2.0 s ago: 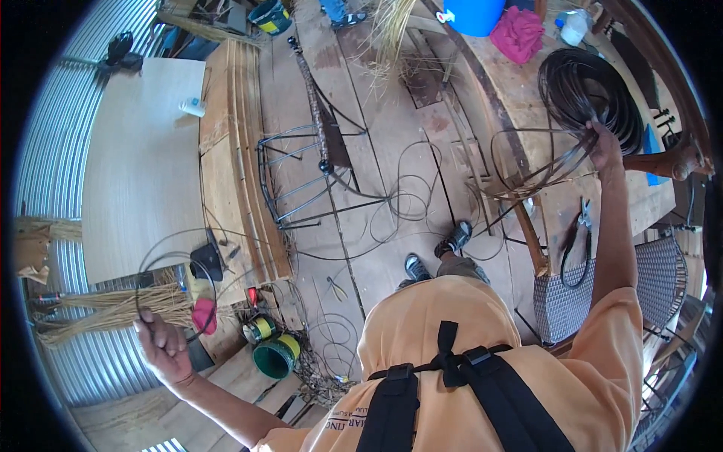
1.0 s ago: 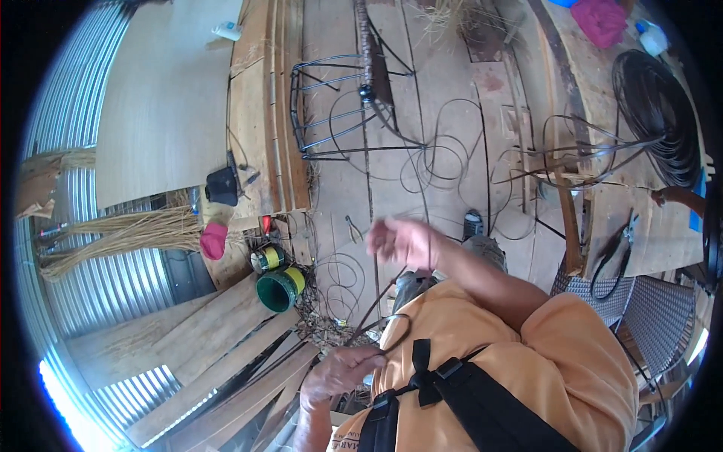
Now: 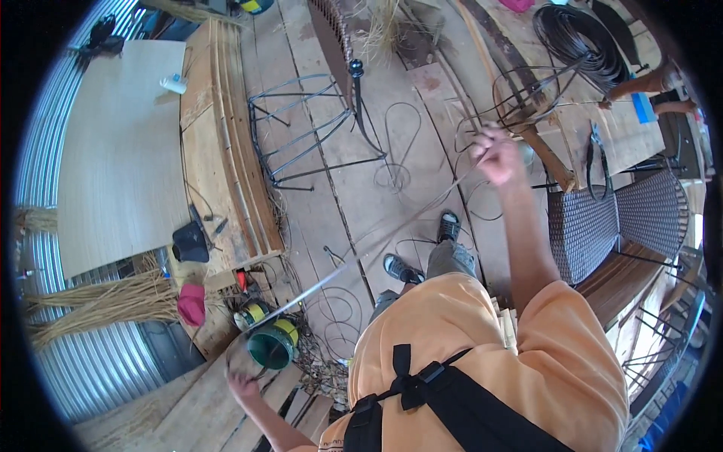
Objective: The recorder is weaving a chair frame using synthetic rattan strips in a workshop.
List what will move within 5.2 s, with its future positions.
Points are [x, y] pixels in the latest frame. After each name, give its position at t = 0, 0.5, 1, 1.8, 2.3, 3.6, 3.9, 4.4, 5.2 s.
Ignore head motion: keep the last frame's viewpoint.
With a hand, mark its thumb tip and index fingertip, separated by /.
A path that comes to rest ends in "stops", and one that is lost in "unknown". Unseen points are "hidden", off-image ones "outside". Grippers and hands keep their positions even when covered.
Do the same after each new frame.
bunch of dark rattan strips: [322, 282] [354, 263] [328, 247] [345, 265] [378, 224] [380, 224] [440, 183] [422, 224] [503, 82]
left hand: [230, 362]/[236, 367] [325, 288]/[332, 289] [294, 269]/[304, 268] [281, 307]/[284, 313] [348, 220]/[352, 220] [382, 229]/[391, 228] [444, 213]/[444, 224] [433, 247]/[430, 259] [381, 121]/[393, 128]
right hand: [483, 128]/[487, 128] [399, 184]/[402, 184] [362, 214]/[359, 214] [438, 210]/[435, 212] [402, 285]/[403, 279] [445, 221]/[437, 219] [469, 220]/[468, 219] [528, 86]/[518, 64] [639, 63]/[642, 59]

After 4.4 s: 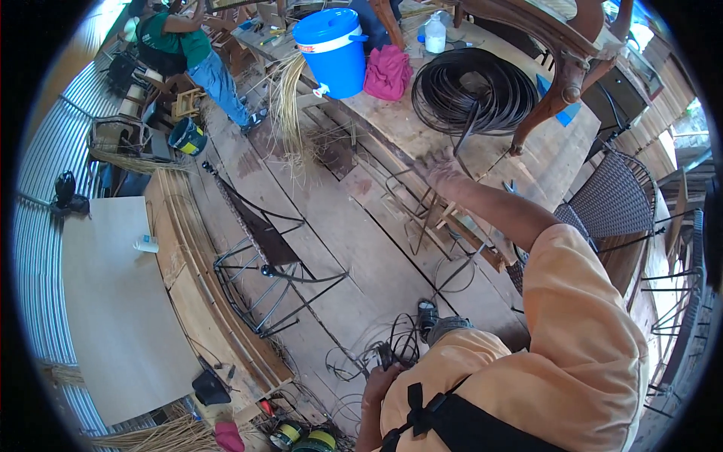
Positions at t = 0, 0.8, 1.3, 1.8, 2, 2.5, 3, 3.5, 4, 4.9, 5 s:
bunch of dark rattan strips: [384, 348] [395, 259] [113, 85] [96, 264] [110, 252] [142, 254] [170, 243] [255, 235] [199, 269] [526, 134] [519, 134]
left hand: [399, 364]/[401, 371] [302, 316]/[313, 316] unknown
right hand: [434, 179]/[418, 160] [532, 92]/[534, 80] [460, 205]/[452, 201] [443, 103]/[442, 108] [461, 80]/[460, 82] [522, 47]/[520, 48] [374, 119]/[373, 95] [459, 117]/[453, 112] [438, 208]/[429, 210] [539, 91]/[528, 76] [541, 96]/[525, 81]

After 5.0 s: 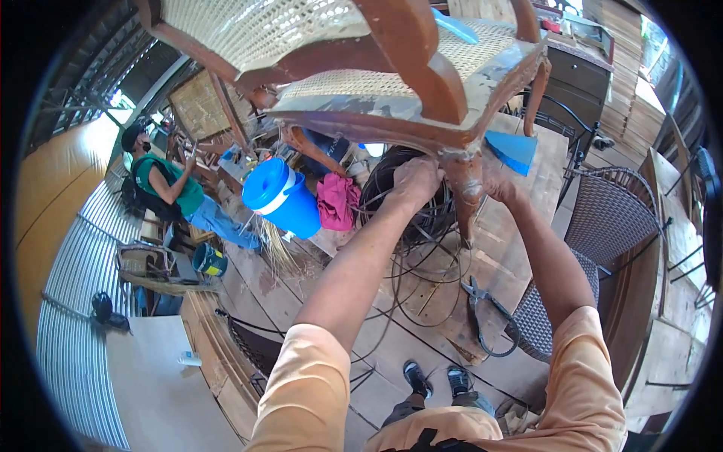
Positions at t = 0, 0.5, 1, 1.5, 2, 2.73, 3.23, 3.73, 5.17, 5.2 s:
bunch of dark rattan strips: [427, 266] [551, 164] [517, 188] [517, 188] [517, 188] hidden hidden hidden hidden hidden
black-handled shears: [486, 313] [486, 313] [486, 313] [486, 313] [436, 379] outside [302, 447] hidden [266, 437] [265, 438]
left hand: [440, 175]/[431, 172] [337, 314]/[328, 303] outside outside outside outside outside [241, 426]/[242, 427] [265, 394]/[270, 394] [262, 395]/[268, 395]
right hand: [459, 190]/[445, 173] [550, 182]/[544, 183] [516, 201]/[522, 214] [509, 290]/[513, 279] [438, 376]/[439, 371] outside [304, 451]/[309, 450] outside [267, 438]/[270, 433] [267, 439]/[271, 432]

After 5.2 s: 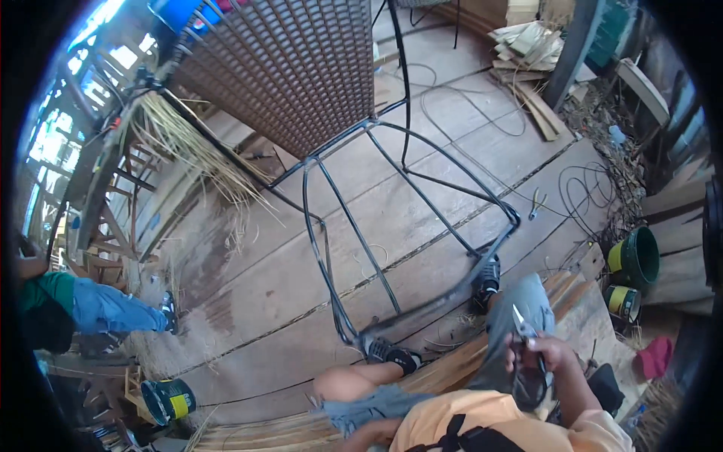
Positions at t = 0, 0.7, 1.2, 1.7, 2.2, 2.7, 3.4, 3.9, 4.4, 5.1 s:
black-handled shears: [528, 355] [557, 364] [550, 370] [554, 376] stops
yellow-handled pliers: [535, 205] [535, 205] [535, 205] [535, 205] [541, 203] [517, 233] [598, 357] [567, 361] stops
single dark rattan strip: [454, 136] [454, 136] [454, 136] [454, 136] [454, 136] [453, 154] [554, 193] [572, 291] [476, 269] [444, 339]
left hand: [398, 376]/[400, 370] [416, 422]/[422, 423] [441, 388]/[437, 390] [469, 383]/[463, 394] [464, 366]/[461, 375] [457, 360]/[457, 364] [490, 360]/[485, 357] [439, 382]/[431, 380] [382, 404]/[375, 404] [413, 401]/[404, 401]
right hand: [533, 342]/[509, 344] [555, 352]/[568, 340] [551, 359]/[564, 345] [519, 245]/[519, 242] [530, 214]/[543, 206] [522, 244]/[522, 247] [582, 355]/[584, 353] [669, 258]/[667, 260] [523, 337]/[518, 325] [534, 320]/[527, 313]

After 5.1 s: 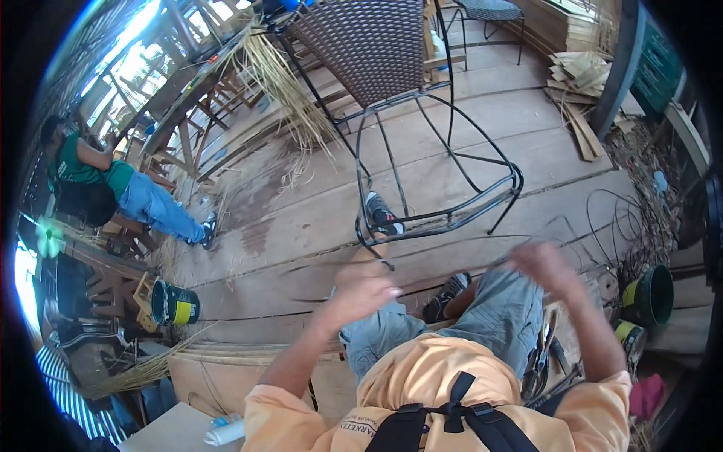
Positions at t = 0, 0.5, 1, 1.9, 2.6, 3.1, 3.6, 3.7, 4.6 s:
single dark rattan strip: [441, 271] [455, 282] [434, 274] [497, 230] [583, 288] [433, 295] [423, 297] [422, 291] [451, 258]
left hand: [394, 293]/[388, 297] [440, 291]/[429, 293] [385, 293]/[377, 299] [479, 254]/[479, 258] [471, 337]/[468, 334] [415, 306]/[409, 321] [412, 295]/[408, 308] [415, 291]/[409, 304] [286, 36]/[280, 26]
right hand: [519, 264]/[515, 258] [472, 283]/[466, 268] [547, 236]/[546, 216] [516, 238]/[513, 244] [544, 317]/[546, 312] [452, 292]/[448, 285] [435, 299]/[425, 285] [434, 296]/[426, 284] [458, 258]/[453, 266]

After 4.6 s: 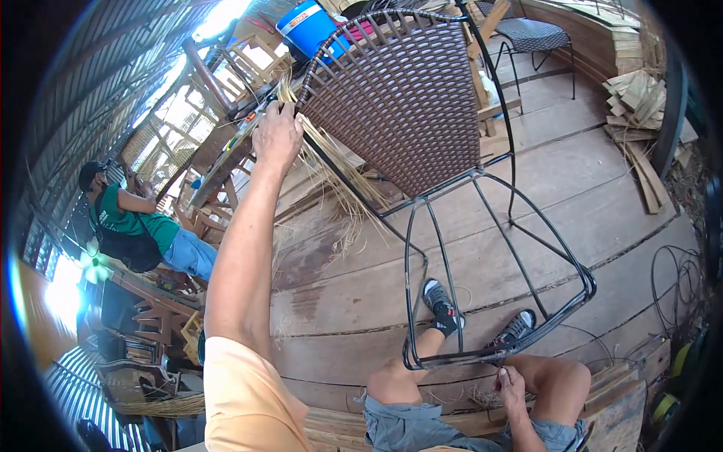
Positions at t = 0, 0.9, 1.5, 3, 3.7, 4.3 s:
single dark rattan strip: [497, 367] [493, 376] [481, 372] [590, 317] [596, 322] [594, 329]
metal chair frame with woven backrest: [446, 190] [447, 187] [445, 188] [452, 186] [456, 184] [463, 181]
left hand: [298, 120]/[289, 107] [298, 112]/[289, 105] [394, 343]/[398, 339] [426, 138]/[416, 100] [444, 132]/[448, 110] [459, 142]/[454, 134]
right hand: [504, 369]/[498, 376] [493, 376]/[488, 382] [489, 379]/[483, 382] [491, 351]/[489, 347] [489, 344]/[489, 339] [495, 339]/[495, 336]

